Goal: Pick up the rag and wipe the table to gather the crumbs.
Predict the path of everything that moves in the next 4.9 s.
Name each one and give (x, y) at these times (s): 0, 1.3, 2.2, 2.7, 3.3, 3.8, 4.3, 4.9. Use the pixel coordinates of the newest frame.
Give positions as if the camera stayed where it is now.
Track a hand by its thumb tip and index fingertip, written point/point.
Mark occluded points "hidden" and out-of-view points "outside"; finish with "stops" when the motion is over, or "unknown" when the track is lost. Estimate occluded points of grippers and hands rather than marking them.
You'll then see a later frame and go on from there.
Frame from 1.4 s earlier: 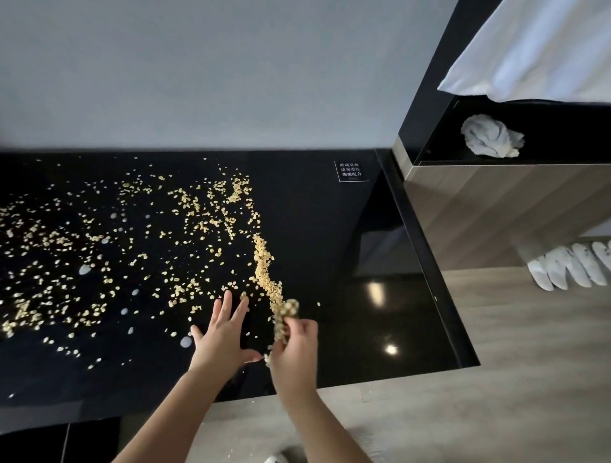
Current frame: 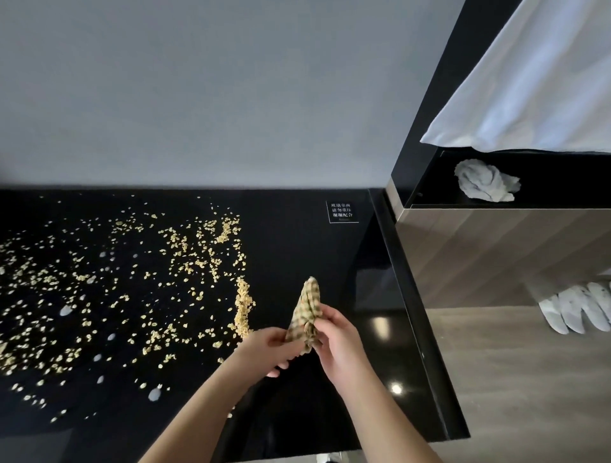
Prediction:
beige checkered rag: (305, 313) (329, 184) (309, 209) (277, 195) (316, 185) (284, 191) (234, 196) (272, 207)
left hand: (303, 342)/(300, 342) (318, 187)/(325, 176) (297, 215)/(304, 210) (277, 209)/(277, 196) (300, 197)/(315, 178) (275, 207)/(283, 189) (230, 208)/(233, 200) (262, 214)/(273, 208)
right hand: (314, 325)/(306, 308) (351, 208)/(348, 202) (342, 218)/(338, 209) (341, 220)/(339, 208) (335, 217)/(338, 208) (329, 217)/(334, 207) (294, 215)/(299, 205) (295, 217)/(299, 205)

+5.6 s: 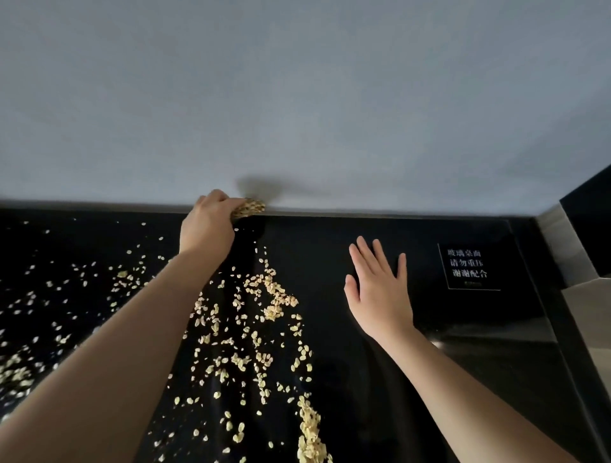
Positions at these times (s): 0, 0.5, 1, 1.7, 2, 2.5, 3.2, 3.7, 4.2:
beige checkered rag: (246, 208) (285, 291) (288, 251) (319, 354) (323, 360) (292, 446) outside outside outside
pile of oat crumbs: (310, 434) (312, 444) (318, 455) outside outside outside outside outside outside
left hand: (220, 219)/(241, 199) (250, 300)/(282, 294) (266, 255)/(290, 237) (285, 341)/(321, 335) (295, 367)/(326, 347) (256, 432)/(291, 437) outside outside outside
right hand: (350, 273)/(354, 247) (351, 277)/(355, 249) (355, 292)/(358, 262) (369, 338)/(370, 304) (371, 345)/(371, 310) (381, 409)/(377, 363) (384, 417)/(379, 373) (388, 424)/(378, 372) (385, 418)/(378, 371)

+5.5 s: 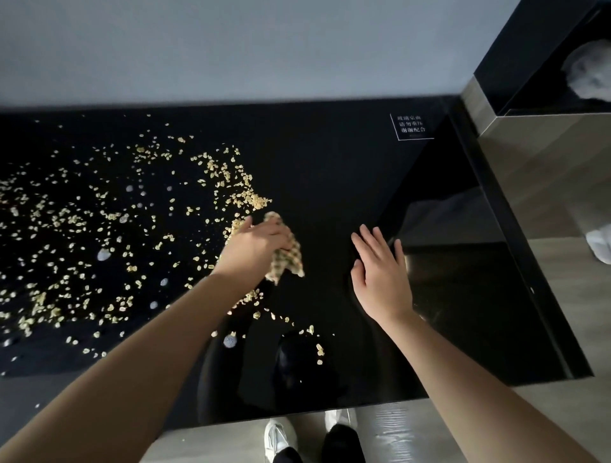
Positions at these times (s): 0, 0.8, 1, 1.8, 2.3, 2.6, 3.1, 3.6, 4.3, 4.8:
beige checkered rag: (284, 251) (328, 350) (268, 323) (232, 355) (390, 373) (275, 352) (272, 309) (290, 280) (266, 241) (244, 233)
pile of oat crumbs: (235, 234) (239, 263) (238, 259) (237, 257) (237, 257) (237, 257) (235, 256) (229, 253) (191, 265) (169, 252)
left hand: (260, 255)/(283, 245) (320, 368)/(327, 359) (248, 344)/(266, 325) (210, 383)/(234, 358) (377, 386)/(392, 378) (258, 379)/(276, 359) (259, 328)/(272, 311) (279, 291)/(292, 280) (256, 251)/(265, 239) (239, 238)/(247, 232)
right hand: (361, 260)/(355, 236) (373, 288)/(369, 258) (342, 305)/(338, 271) (343, 308)/(335, 277) (395, 301)/(388, 268) (391, 299)/(388, 268) (340, 283)/(340, 250) (321, 263)/(328, 231) (295, 240)/(303, 215) (301, 229)/(308, 204)

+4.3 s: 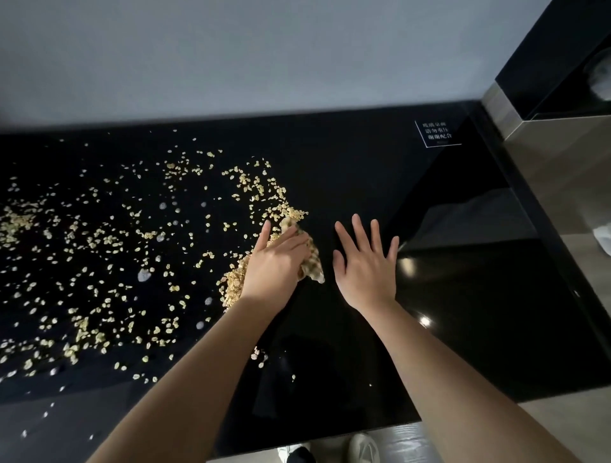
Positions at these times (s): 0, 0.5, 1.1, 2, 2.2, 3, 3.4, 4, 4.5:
beige checkered rag: (307, 254) (288, 247) (270, 229) (266, 184) (276, 166) (258, 166) (267, 163) (274, 135) (269, 141)
pile of oat crumbs: (235, 282) (218, 271) (244, 310) (230, 283) (229, 281) (222, 256) (223, 273) (233, 237) (233, 237)
left hand: (297, 264)/(307, 251) (285, 253)/(291, 246) (261, 242)/(269, 235) (251, 184)/(263, 181) (268, 166)/(275, 170) (248, 166)/(256, 165) (266, 177)/(265, 164) (262, 132)/(271, 134) (264, 155)/(268, 148)
right hand: (336, 251)/(341, 225) (340, 240)/(344, 214) (322, 191)/(330, 165) (309, 175)/(312, 154) (309, 167)/(312, 149) (309, 166)/(312, 150) (310, 169)/(312, 150) (305, 155)/(312, 136) (306, 157)/(312, 138)

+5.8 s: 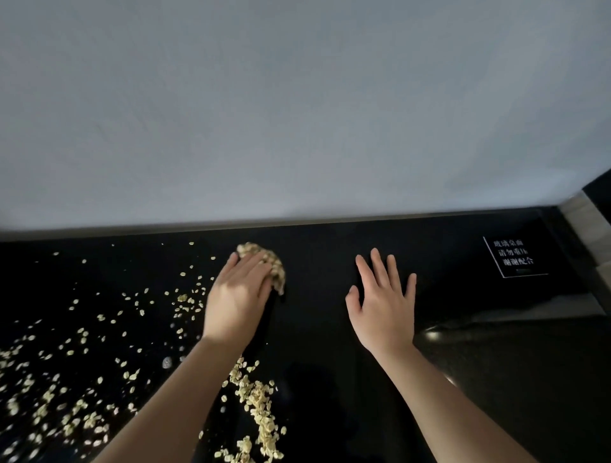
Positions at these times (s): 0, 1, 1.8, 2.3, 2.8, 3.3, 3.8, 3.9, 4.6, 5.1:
beige checkered rag: (267, 265) (233, 275) (248, 301) (239, 265) (272, 257) (242, 267) (185, 272) (186, 301) (190, 346) (212, 353)
pile of oat crumbs: (256, 415) (252, 416) (244, 416) (244, 416) (244, 416) (244, 416) (244, 401) (245, 401) (240, 431) outside
left hand: (263, 273)/(267, 266) (229, 296)/(231, 282) (233, 317)/(239, 289) (229, 251)/(223, 216) (229, 293)/(233, 257) (195, 315)/(196, 290) (183, 342)/(161, 273) (175, 352)/(149, 277) (185, 373)/(161, 289) (200, 428)/(176, 329)
right hand: (354, 288)/(361, 260) (298, 281)/(307, 251) (290, 286)/(277, 269) (257, 265)/(245, 243) (278, 277)/(282, 255) (263, 273)/(245, 258) (201, 269)/(187, 263) (200, 293)/(184, 292) (198, 329)/(186, 330) (228, 356)/(216, 343)

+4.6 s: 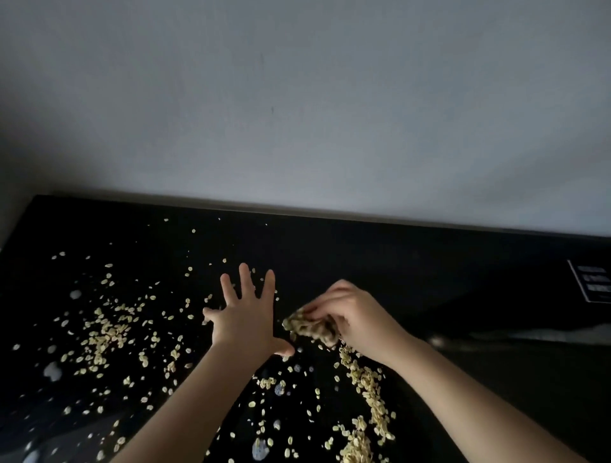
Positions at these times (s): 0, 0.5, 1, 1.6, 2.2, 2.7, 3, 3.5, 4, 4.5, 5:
beige checkered rag: (312, 327) (329, 336) (382, 293) (415, 326) outside (395, 440) outside outside outside outside outside
pile of oat crumbs: (366, 410) outside outside outside outside outside outside outside outside stops
left hand: (295, 351)/(269, 268) (312, 402)/(288, 308) (314, 454)/(285, 350) outside/(281, 385) outside/(258, 450) outside outside outside outside outside outside
right hand: (323, 312)/(304, 311) (347, 341)/(328, 326) (399, 311)/(386, 285) (437, 349)/(423, 318) outside/(291, 441) outside/(401, 431) outside outside outside outside outside

